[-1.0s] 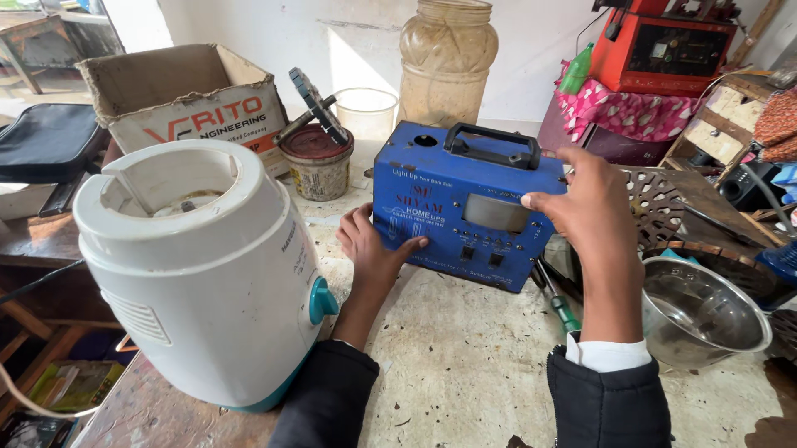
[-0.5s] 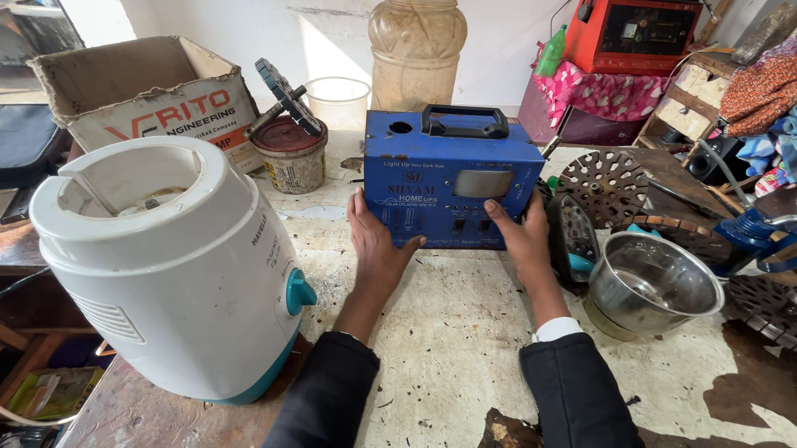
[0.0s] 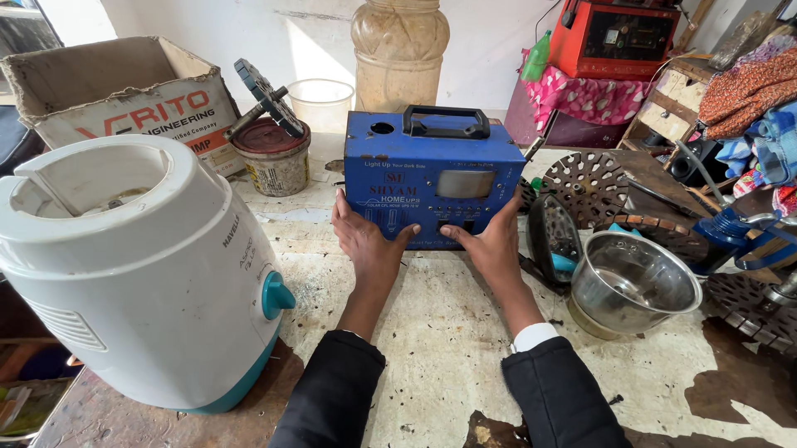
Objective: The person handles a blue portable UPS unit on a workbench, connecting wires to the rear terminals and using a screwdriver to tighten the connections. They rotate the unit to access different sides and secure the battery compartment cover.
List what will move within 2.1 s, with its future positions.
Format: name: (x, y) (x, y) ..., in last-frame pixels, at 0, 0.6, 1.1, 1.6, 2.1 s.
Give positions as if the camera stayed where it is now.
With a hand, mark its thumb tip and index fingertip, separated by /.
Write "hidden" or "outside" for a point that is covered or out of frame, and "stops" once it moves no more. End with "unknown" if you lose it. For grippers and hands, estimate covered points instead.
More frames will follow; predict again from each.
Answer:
left hand: (419, 229)/(337, 192) (414, 229)/(335, 192) (415, 224)/(335, 190) (413, 228)/(334, 194) (407, 215)/(335, 193)
right hand: (439, 230)/(512, 180) (435, 227)/(494, 188) (436, 225)/(495, 184) (434, 229)/(500, 188) (435, 228)/(496, 191)

